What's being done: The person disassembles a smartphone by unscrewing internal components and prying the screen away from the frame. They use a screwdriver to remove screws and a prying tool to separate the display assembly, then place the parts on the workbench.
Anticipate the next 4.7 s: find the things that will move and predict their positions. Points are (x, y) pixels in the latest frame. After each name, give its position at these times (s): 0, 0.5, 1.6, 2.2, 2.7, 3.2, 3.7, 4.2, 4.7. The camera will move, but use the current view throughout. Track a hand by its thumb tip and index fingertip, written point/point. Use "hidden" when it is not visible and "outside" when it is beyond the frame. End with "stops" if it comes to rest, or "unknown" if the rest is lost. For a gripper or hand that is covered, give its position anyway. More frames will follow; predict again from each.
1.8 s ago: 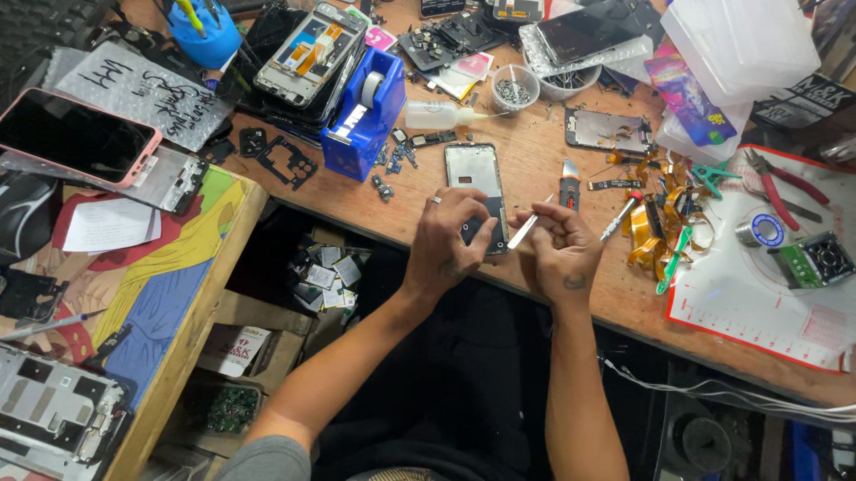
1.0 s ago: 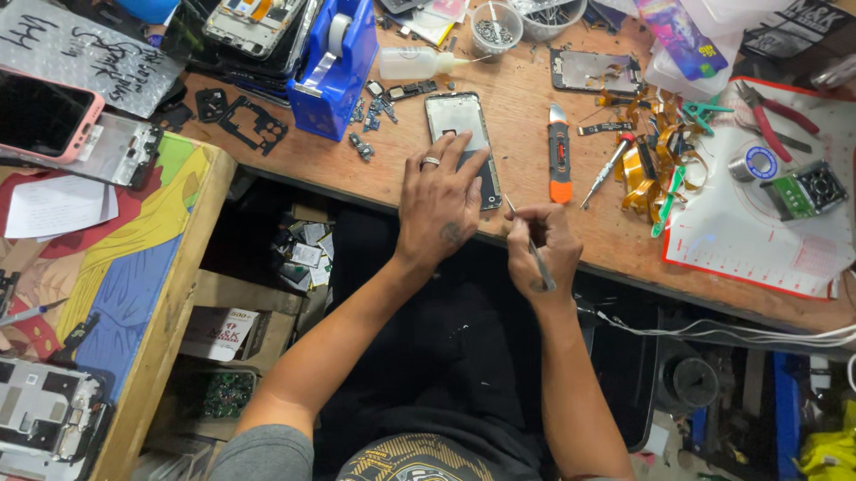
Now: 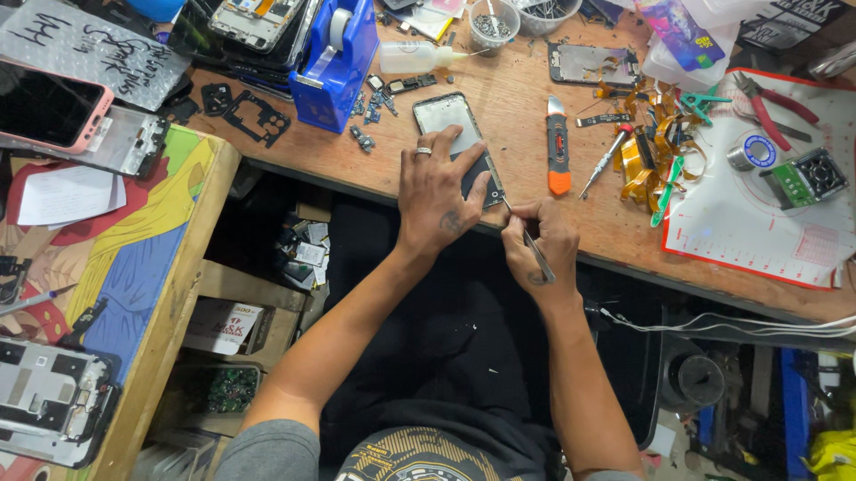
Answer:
metal tweezers: (530, 240) (531, 242) (529, 240) (521, 241) (525, 239) (527, 245) (511, 244) (520, 235) (538, 222)

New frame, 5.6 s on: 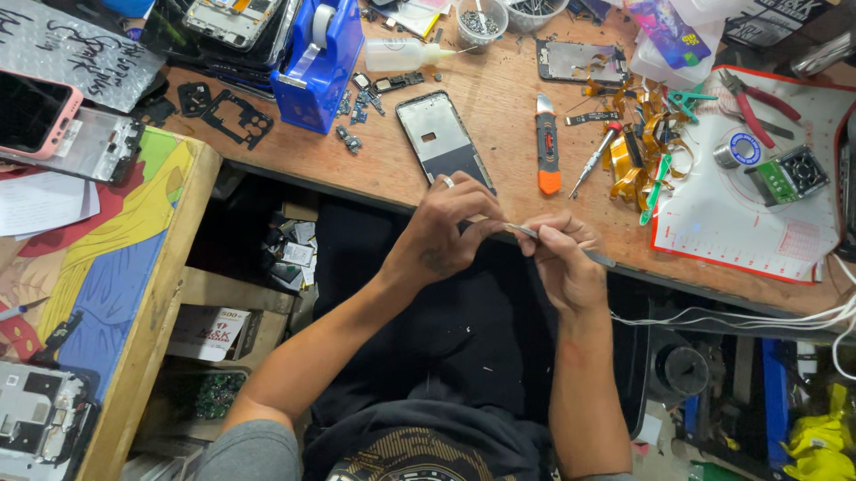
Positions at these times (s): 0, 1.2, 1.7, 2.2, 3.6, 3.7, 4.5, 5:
metal tweezers: (559, 243) (510, 240) (521, 233) (542, 235) (551, 230) (550, 231) (532, 226) (529, 240)
left hand: (500, 225)/(494, 221) (478, 193)/(478, 187) (477, 190)/(475, 186) (484, 198)/(488, 187) (494, 187)/(490, 173) (494, 184)/(489, 172) (460, 182)/(467, 167) (472, 196)/(477, 171)
right hand: (552, 232)/(544, 228) (497, 215)/(506, 212) (502, 205)/(509, 207) (518, 210)/(521, 210) (526, 201)/(529, 201) (526, 201)/(530, 200) (507, 209)/(517, 202) (513, 212)/(520, 214)

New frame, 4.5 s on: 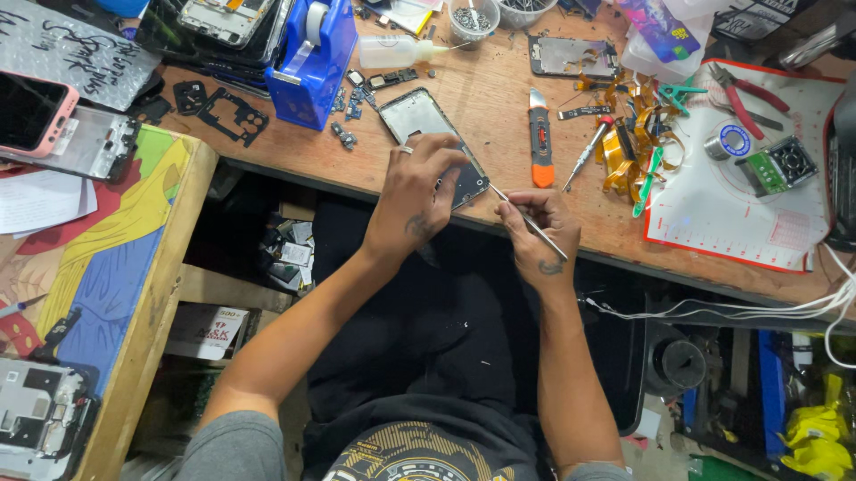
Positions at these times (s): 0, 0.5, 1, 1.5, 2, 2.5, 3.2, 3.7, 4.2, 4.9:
metal tweezers: (528, 222) (525, 236) (524, 233) (519, 224) (532, 234) (524, 223) (538, 202) (532, 226) (531, 231) (524, 215)
left hand: (455, 178)/(462, 163) (467, 193)/(472, 167) (466, 194)/(472, 169) (467, 195)/(472, 170) (467, 196)/(471, 172) (467, 196)/(471, 172) (466, 196)/(469, 171) (473, 192)/(472, 166) stops
right hand: (503, 205)/(513, 198) (509, 208)/(516, 209) (508, 207)/(514, 208) (498, 201)/(507, 201) (512, 206)/(515, 208) (503, 196)/(507, 199) (507, 185)/(510, 187) (509, 201)/(516, 205) (511, 203)/(513, 204) (499, 192)/(505, 191)

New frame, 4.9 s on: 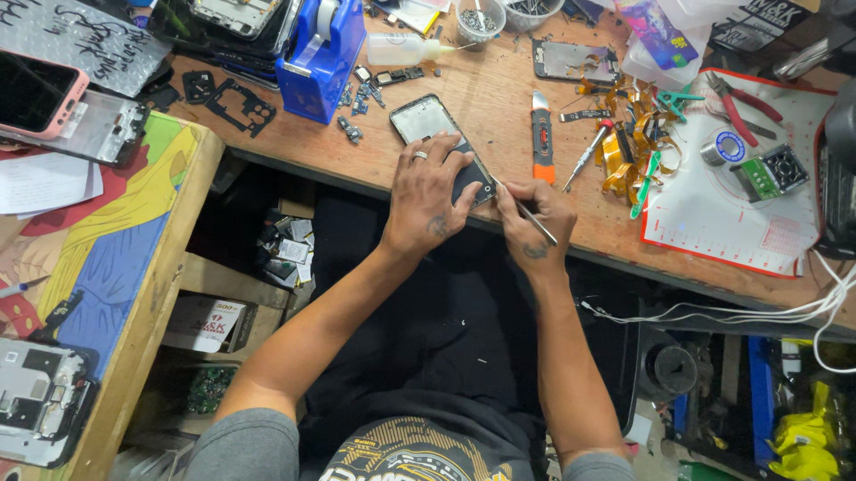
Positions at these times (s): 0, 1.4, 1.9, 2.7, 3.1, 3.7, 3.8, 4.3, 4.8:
metal tweezers: (524, 211) (521, 219) (512, 215) (530, 199) (528, 238) (514, 234) (508, 228) (526, 204) (545, 207)
right hand: (501, 188)/(507, 187) (502, 195)/(509, 199) (490, 190)/(499, 195) (503, 180)/(509, 179) (514, 219)/(518, 208) (501, 211)/(509, 213) (498, 208)/(505, 210) (503, 187)/(505, 186) (525, 191)/(526, 190)

